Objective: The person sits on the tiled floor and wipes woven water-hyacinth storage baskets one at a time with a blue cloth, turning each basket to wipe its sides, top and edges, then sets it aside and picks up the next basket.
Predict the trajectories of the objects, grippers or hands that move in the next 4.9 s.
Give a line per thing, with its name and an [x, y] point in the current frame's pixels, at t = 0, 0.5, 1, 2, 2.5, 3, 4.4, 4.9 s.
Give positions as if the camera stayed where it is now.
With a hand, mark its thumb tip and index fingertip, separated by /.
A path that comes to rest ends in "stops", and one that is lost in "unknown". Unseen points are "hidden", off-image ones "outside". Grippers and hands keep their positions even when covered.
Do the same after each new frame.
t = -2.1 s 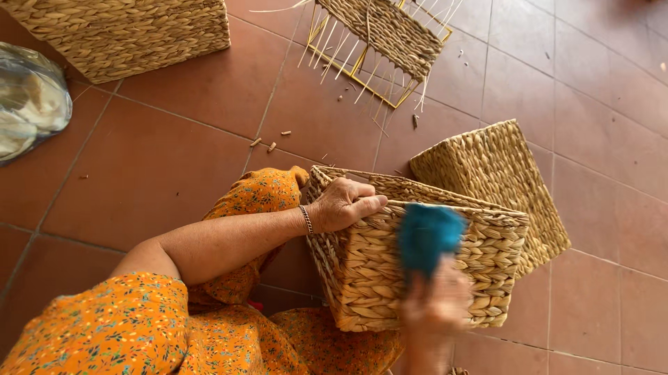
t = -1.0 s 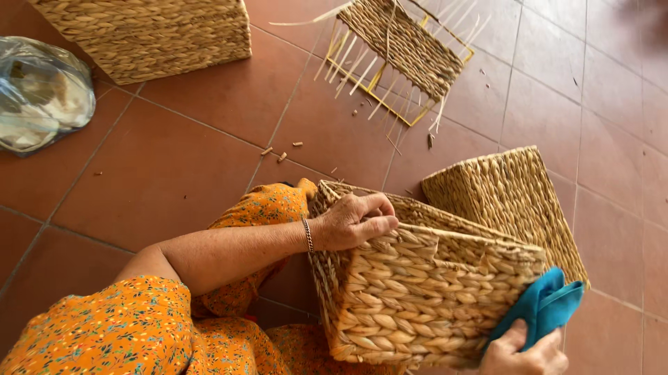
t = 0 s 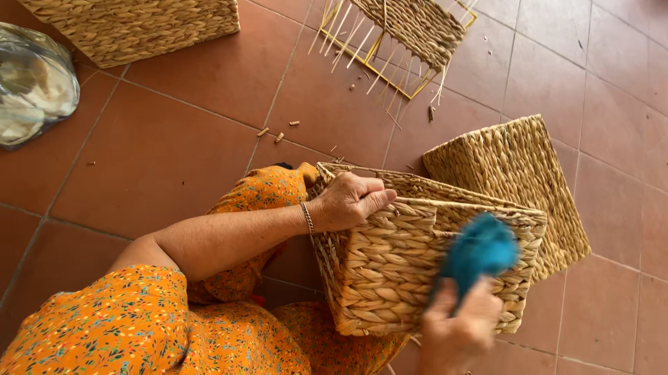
rectangular woven basket with handle cutouts: [426, 252] [420, 256] [427, 250] [375, 239] [373, 237] [371, 235] [400, 256] [411, 257]
blue cloth: [480, 253] [534, 261] [343, 273] [458, 280] [324, 303] [479, 298] [540, 266] [377, 261]
left hand: [392, 198]/[376, 206] [400, 201]/[386, 209] [393, 175]/[372, 192] [347, 181]/[343, 189] unknown
right hand: [447, 282]/[485, 276] [511, 285]/[545, 282] [336, 320]/[366, 296] [449, 308]/[487, 312] [303, 292]/[315, 287] [476, 301]/[504, 307] [517, 282]/[551, 283] [380, 303]/[411, 288]

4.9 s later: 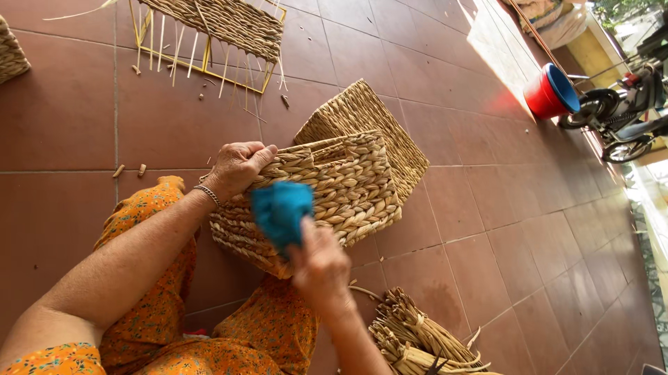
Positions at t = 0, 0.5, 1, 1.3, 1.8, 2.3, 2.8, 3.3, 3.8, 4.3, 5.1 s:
rectangular woven basket with handle cutouts: [308, 200] [297, 203] [208, 182] [205, 176] [210, 196] [296, 235] [281, 232] [281, 235] [284, 229] [281, 227] [280, 210]
blue cloth: [282, 211] [394, 204] [323, 207] [298, 216] [318, 248] [250, 213] [344, 206] [343, 203] [207, 253] [322, 213] [275, 199]
left hand: [274, 150]/[272, 159] [244, 151]/[246, 162] [292, 121]/[284, 112] [285, 117]/[258, 112] [279, 124]/[265, 131] [239, 173]/[231, 189] [203, 194]/[202, 196] [219, 197]/[203, 211] [216, 188]/[199, 201] [219, 182]/[202, 197] [213, 164]/[202, 178]
right hand: [299, 244]/[316, 216] [398, 204]/[397, 199] [327, 230]/[333, 207] [301, 234]/[308, 218] [321, 252]/[324, 247] [273, 254]/[291, 228] [329, 231]/[346, 218] [341, 227]/[357, 212] [237, 281]/[238, 254] [312, 241]/[330, 228] [273, 234]/[288, 212]

